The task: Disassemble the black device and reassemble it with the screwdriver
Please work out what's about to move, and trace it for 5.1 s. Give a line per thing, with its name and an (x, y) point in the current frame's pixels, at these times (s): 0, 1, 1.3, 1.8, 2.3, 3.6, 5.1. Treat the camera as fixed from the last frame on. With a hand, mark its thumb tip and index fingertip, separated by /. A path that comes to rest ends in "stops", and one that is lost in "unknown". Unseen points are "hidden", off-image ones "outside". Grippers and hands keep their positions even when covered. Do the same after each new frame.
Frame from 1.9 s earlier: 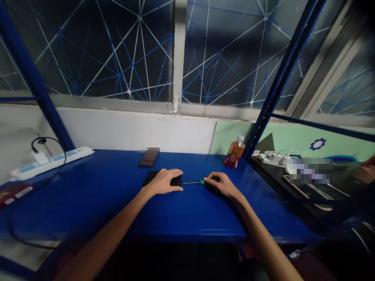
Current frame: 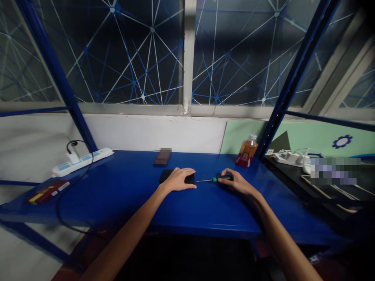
left hand: (198, 188)/(198, 171) (198, 188)/(197, 171) (198, 187)/(197, 172) (198, 188)/(197, 171) (198, 187)/(197, 171) (197, 187)/(197, 172) (192, 177)/(188, 170)
right hand: (219, 179)/(222, 179) (217, 181)/(222, 182) (216, 182)/(220, 178) (216, 179)/(224, 182) (217, 178)/(223, 181) (212, 181)/(223, 189) (228, 173)/(230, 181)

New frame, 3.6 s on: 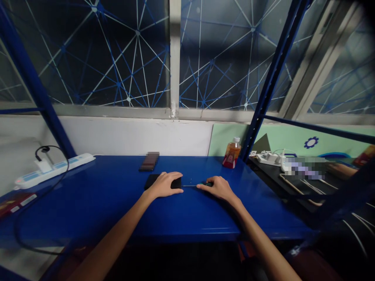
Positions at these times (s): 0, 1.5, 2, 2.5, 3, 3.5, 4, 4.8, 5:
flat black rectangular device: (163, 183) (166, 178) (165, 184) (165, 185) (166, 184) (171, 188) (167, 188) (163, 186) (163, 186)
green and black screwdriver: (202, 185) (209, 180) (210, 180) (210, 180) (210, 180) (210, 179) (210, 178) (206, 183) (205, 183)
left hand: (184, 191)/(185, 175) (179, 181)/(175, 174) (176, 177)/(175, 174) (180, 185)/(178, 173) (181, 183)/(181, 173) (174, 171)/(169, 173) (178, 175)/(172, 182) (187, 185)/(187, 184) (186, 184)/(186, 185)
right hand: (199, 184)/(210, 191) (214, 175)/(217, 182) (215, 175)/(217, 180) (215, 174)/(216, 181) (214, 174)/(217, 181) (214, 174)/(217, 181) (214, 174)/(217, 181) (207, 175)/(213, 188) (207, 175)/(213, 188)

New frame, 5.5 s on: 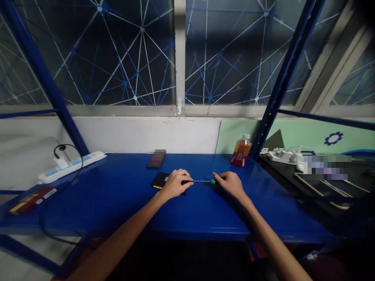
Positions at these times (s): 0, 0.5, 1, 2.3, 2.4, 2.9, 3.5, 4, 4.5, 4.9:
left hand: (193, 182)/(194, 183) (192, 181)/(195, 181) (193, 181)/(196, 182) (192, 181)/(196, 183) (192, 181)/(196, 183) (191, 198)/(193, 176) (193, 200)/(194, 178) (194, 200)/(194, 176) stops
right hand: (214, 173)/(220, 186) (214, 172)/(221, 186) (214, 172)/(220, 185) (212, 172)/(218, 180) (212, 172)/(218, 180) (211, 172)/(217, 182) (209, 173)/(216, 183) (209, 179)/(214, 182) (210, 181)/(215, 187) (211, 185)/(215, 183)

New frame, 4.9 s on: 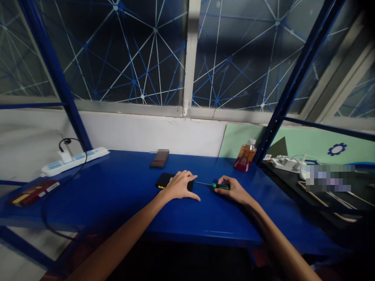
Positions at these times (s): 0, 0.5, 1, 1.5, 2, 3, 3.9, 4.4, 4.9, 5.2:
left hand: (201, 203)/(199, 176) (202, 201)/(198, 176) (191, 201)/(191, 173) (192, 201)/(193, 176) stops

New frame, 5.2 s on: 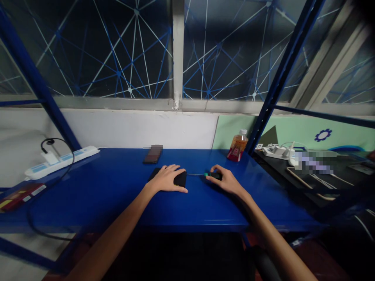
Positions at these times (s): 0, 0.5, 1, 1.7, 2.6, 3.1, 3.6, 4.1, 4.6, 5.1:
left hand: (186, 192)/(186, 170) (186, 192)/(187, 170) (187, 192)/(187, 170) (189, 182)/(187, 169) (191, 179)/(193, 175) (191, 180)/(192, 181) (191, 179)/(191, 180) (191, 177)/(192, 180) (191, 179)/(192, 177) (191, 184)/(194, 167)
right hand: (209, 176)/(213, 175) (209, 173)/(211, 177) (210, 174)/(210, 176) (214, 168)/(218, 173) (213, 167)/(215, 174) (211, 169)/(213, 176) (211, 169)/(213, 175) (212, 169)/(214, 174) (211, 169)/(214, 173) (215, 166)/(216, 173)

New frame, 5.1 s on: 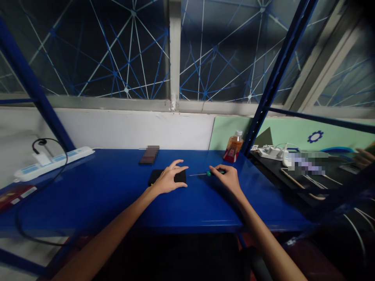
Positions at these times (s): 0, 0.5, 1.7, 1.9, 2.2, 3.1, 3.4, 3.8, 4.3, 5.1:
green and black screwdriver: (209, 173) (208, 173) (205, 179) (205, 182) stops
left hand: (187, 185)/(190, 167) (186, 179)/(187, 163) (185, 184)/(187, 167) (185, 185)/(188, 167) (186, 186)/(188, 169) (187, 185)/(188, 174) (187, 186)/(187, 176) stops
right hand: (211, 166)/(212, 173) (210, 166)/(211, 174) (209, 178)/(213, 180) (210, 177)/(215, 182) (211, 179)/(215, 184) (209, 181)/(214, 185) (210, 184)/(213, 181) stops

